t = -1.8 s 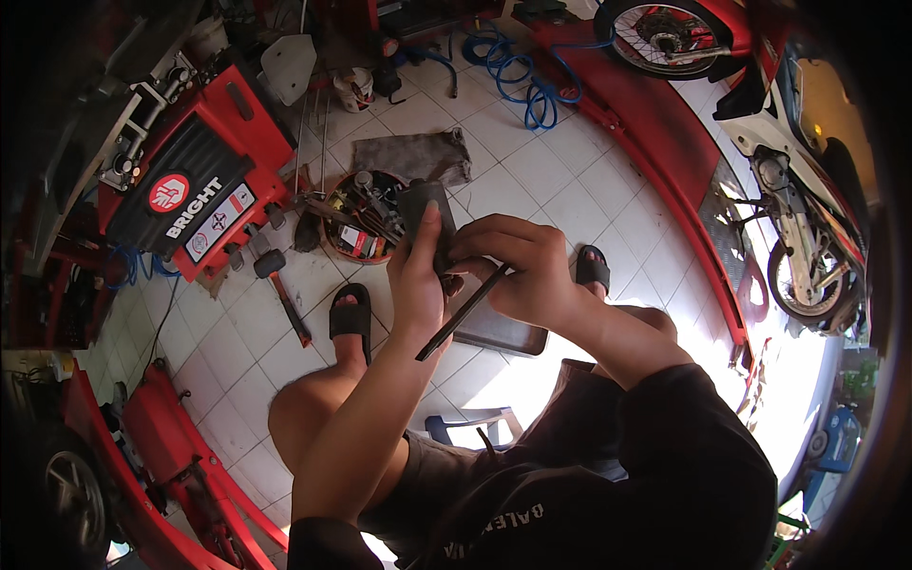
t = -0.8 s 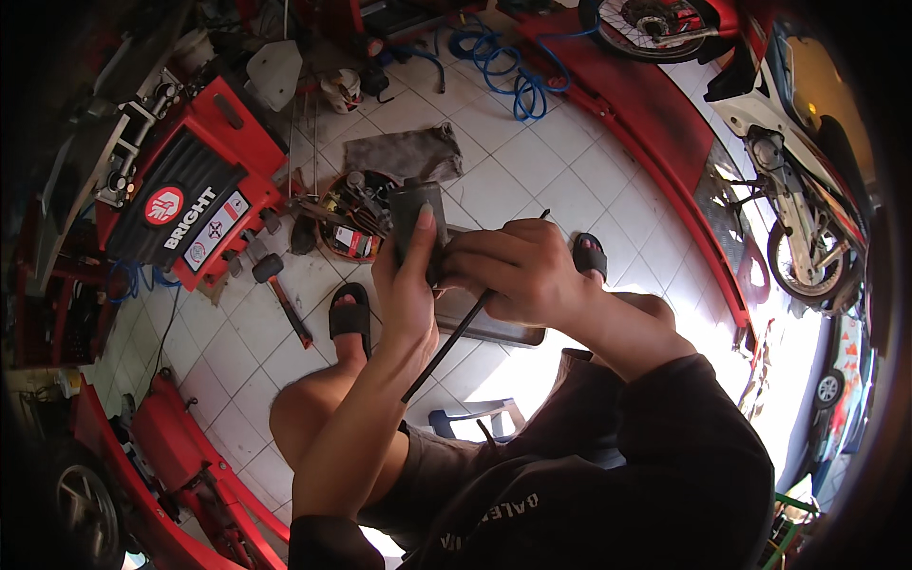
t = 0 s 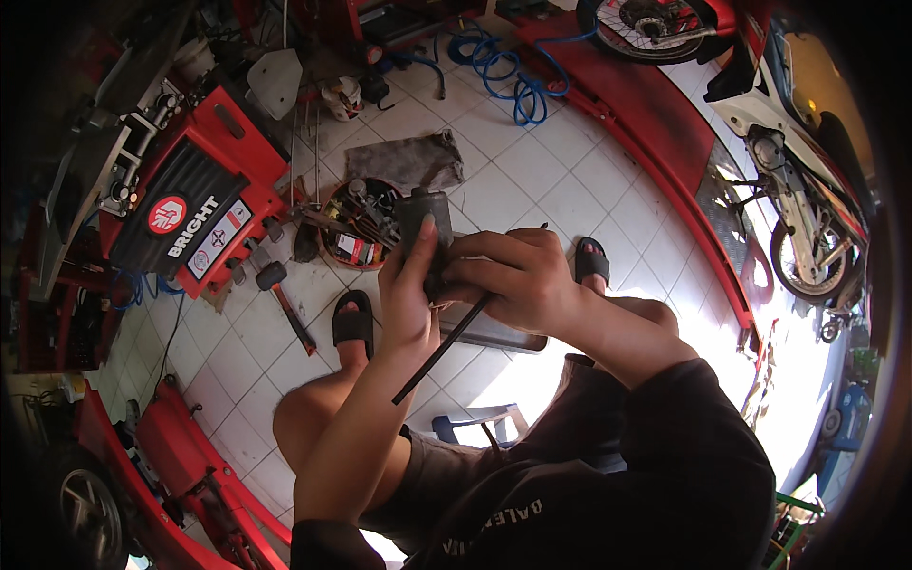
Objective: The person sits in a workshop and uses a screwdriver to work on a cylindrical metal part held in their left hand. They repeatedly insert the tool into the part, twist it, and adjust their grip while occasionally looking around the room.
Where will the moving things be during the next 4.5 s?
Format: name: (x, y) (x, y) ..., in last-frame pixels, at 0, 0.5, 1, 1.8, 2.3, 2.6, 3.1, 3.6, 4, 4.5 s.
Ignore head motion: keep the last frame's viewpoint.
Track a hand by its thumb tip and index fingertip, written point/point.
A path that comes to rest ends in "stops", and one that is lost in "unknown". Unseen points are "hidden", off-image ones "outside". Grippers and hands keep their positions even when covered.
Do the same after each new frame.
long dark screwdriver: (482, 304) (488, 314) (488, 309) (480, 318) (478, 314) (475, 312) (475, 311) (472, 308) (476, 309) (454, 313)
right hand: (457, 296)/(461, 274) (458, 292)/(458, 272) (466, 294)/(459, 273) (468, 296)/(450, 270) (469, 288)/(456, 267) (468, 289)/(455, 264) (473, 294)/(450, 271) (462, 287)/(463, 264) (461, 288)/(455, 266) (452, 287)/(444, 258)

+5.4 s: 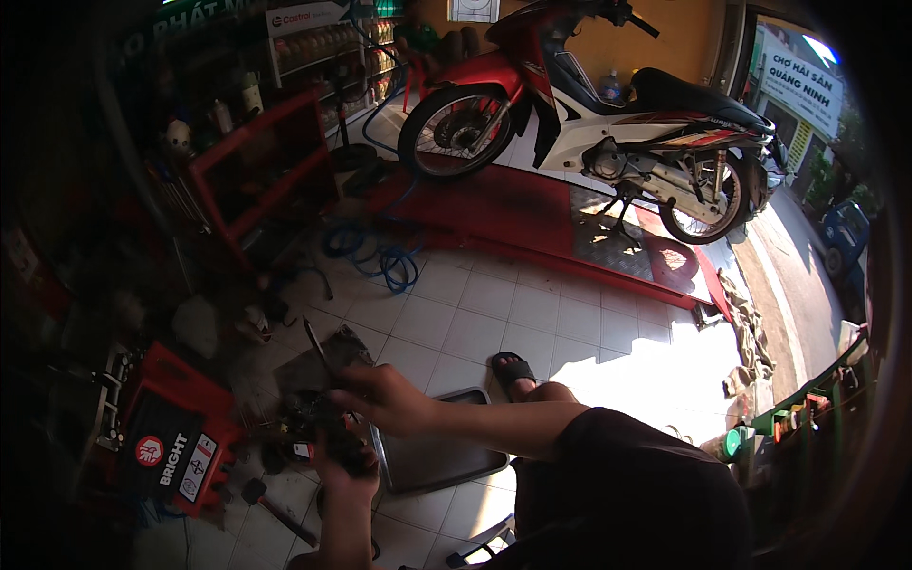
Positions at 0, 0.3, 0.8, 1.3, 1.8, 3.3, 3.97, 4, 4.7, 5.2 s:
long dark screwdriver: (331, 370) (344, 362) (345, 357) (345, 353) (357, 344) (385, 379) (378, 382) (380, 383) (387, 392) (391, 401)
left hand: (317, 426)/(344, 422) (320, 426)/(346, 420) (319, 426)/(347, 422) (321, 423)/(347, 418) (318, 421)/(340, 415) (320, 412)/(345, 421) (328, 414)/(348, 422) (330, 414)/(349, 422) (336, 416)/(356, 423) (340, 415)/(360, 428)
right hand: (338, 395)/(335, 386) (344, 394)/(344, 388) (344, 393)/(341, 387) (349, 385)/(343, 379) (349, 381)/(339, 371) (364, 419)/(351, 411) (355, 427)/(345, 405) (357, 426)/(347, 405) (359, 434)/(350, 414) (367, 433)/(356, 431)

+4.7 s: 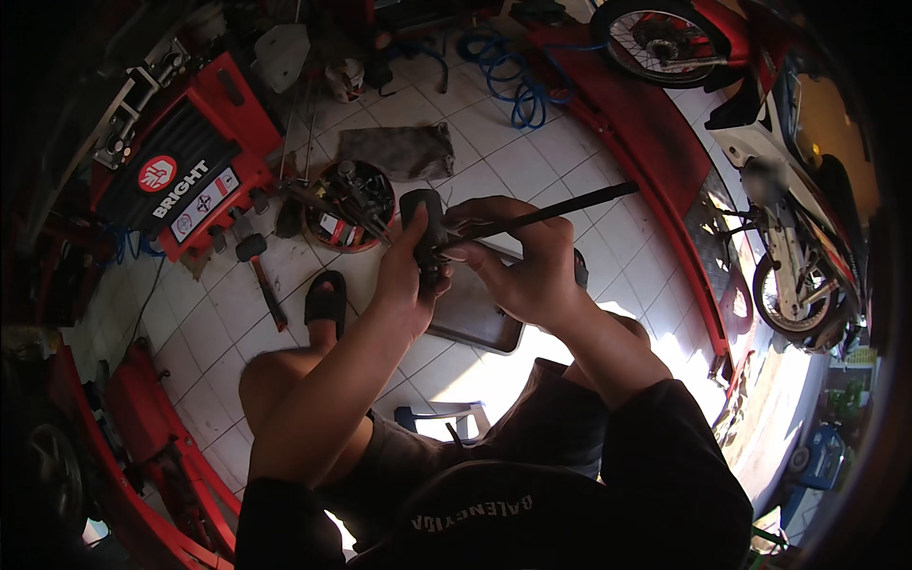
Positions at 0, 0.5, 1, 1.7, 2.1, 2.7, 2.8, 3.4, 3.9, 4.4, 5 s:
dark cylindrical metal part: (425, 231) (425, 233) (426, 243) (434, 265) (435, 362) (408, 327) (411, 333) (407, 361) (413, 358) (412, 360) (392, 350)
long dark screwdriver: (533, 218) (526, 231) (499, 213) (517, 167) (524, 233) (500, 243) (495, 247) (481, 261) (483, 269) (487, 235) (424, 244)
left hand: (418, 207)/(435, 227) (423, 208)/(434, 235) (421, 214)/(442, 238) (447, 245)/(437, 263) (439, 377)/(421, 364) (403, 348)/(395, 315) (407, 351)/(401, 319) (394, 374)/(399, 349) (404, 381)/(407, 344) (407, 384)/(400, 346) (385, 365)/(385, 334)
right hand: (458, 246)/(467, 215) (465, 251)/(458, 241) (461, 250)/(463, 233) (510, 218)/(517, 202) (532, 258)/(541, 245) (509, 253)/(512, 243) (507, 257)/(508, 249) (504, 268)/(495, 264) (503, 276)/(496, 271) (499, 252)/(492, 242) (448, 257)/(432, 245)

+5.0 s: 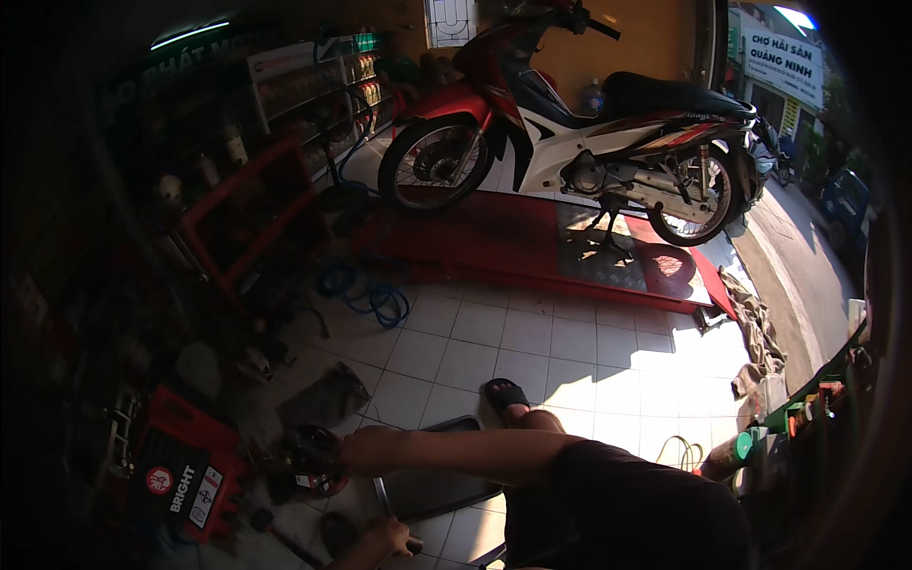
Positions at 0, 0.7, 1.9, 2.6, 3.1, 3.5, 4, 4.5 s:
dark cylindrical metal part: (408, 543) (412, 544) (413, 543) (414, 544) (426, 542) stops
long dark screwdriver: (342, 467) (353, 477) (367, 476) (370, 477) (380, 477) (381, 475) (377, 473) (374, 470)
right hand: (362, 467)/(349, 464) (383, 474)/(366, 469) (386, 473)/(368, 471) (386, 474)/(369, 469) (395, 472)/(366, 469) (394, 468)/(369, 465) (391, 471)/(388, 466) (393, 464)/(378, 462)

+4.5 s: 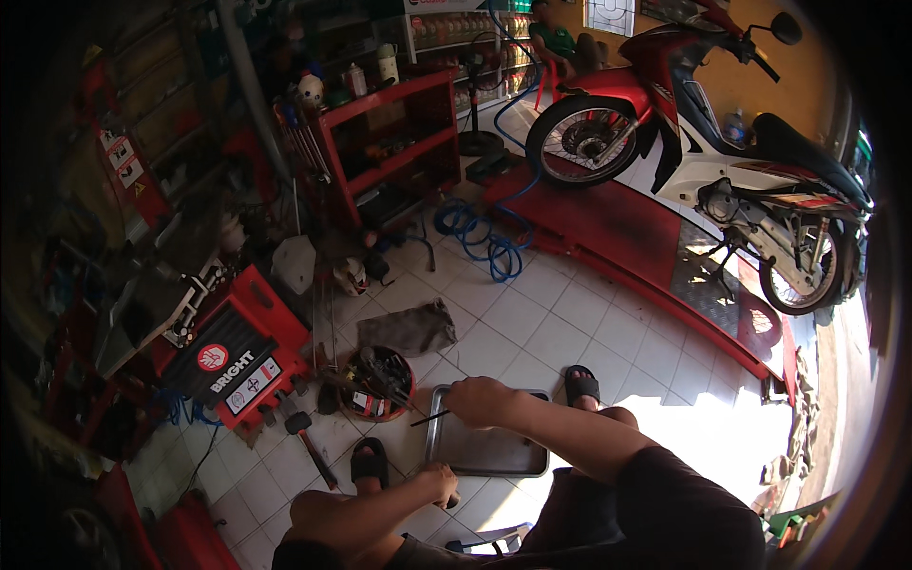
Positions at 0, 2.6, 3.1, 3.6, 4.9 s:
dark cylindrical metal part: (449, 497) (453, 494) (428, 489) (357, 496) (387, 414)
long dark screwdriver: (447, 410) hidden (535, 376) (428, 483) (438, 541)
blue plastic stool: (489, 543) (489, 543) (489, 543) hidden (444, 537)
left hand: (441, 509)/(438, 485) (439, 505)/(443, 488) (428, 505)/(422, 474) (410, 506)/(400, 475) (384, 423)/(378, 403)

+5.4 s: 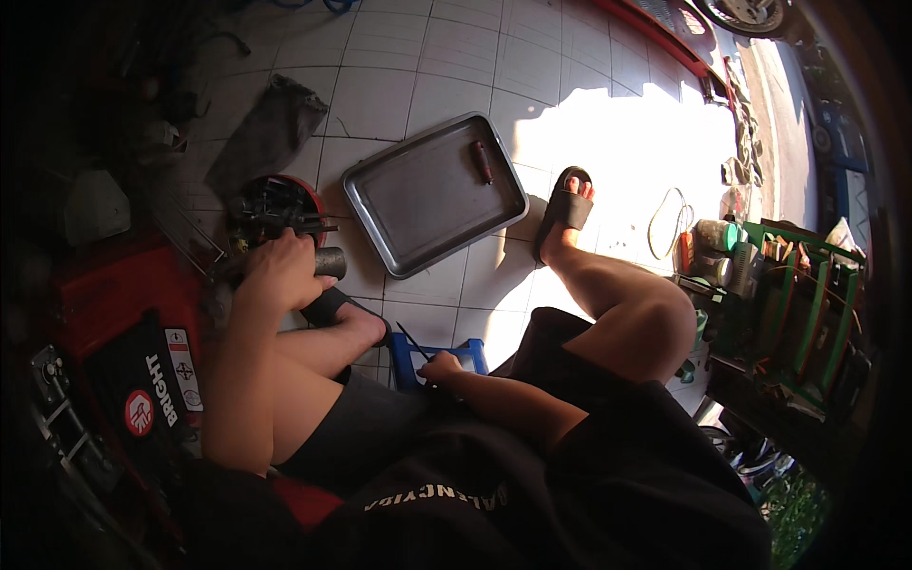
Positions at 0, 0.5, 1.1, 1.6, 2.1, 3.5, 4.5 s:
dark cylindrical metal part: (319, 262) (320, 310) (305, 297) (268, 209) (269, 244) (272, 149) (261, 187)
long dark screwdriver: (428, 359) (421, 305) (366, 298) (395, 219) (449, 261) (389, 62) (348, 61)
blue plastic stool: (439, 368) (372, 374) stops
left hand: (325, 287)/(303, 253) (341, 336)/(301, 297) (321, 319)/(287, 297) (283, 239)/(245, 210) (301, 272)/(249, 212) (253, 127)/(275, 128) (235, 160)/(263, 165)
right hand: (420, 368)/(427, 371) (401, 322)/(414, 324) (342, 313)/(357, 322) (390, 218)/(366, 248) (453, 245)/(415, 274) (392, 64)/(367, 100) (343, 60)/(312, 79)

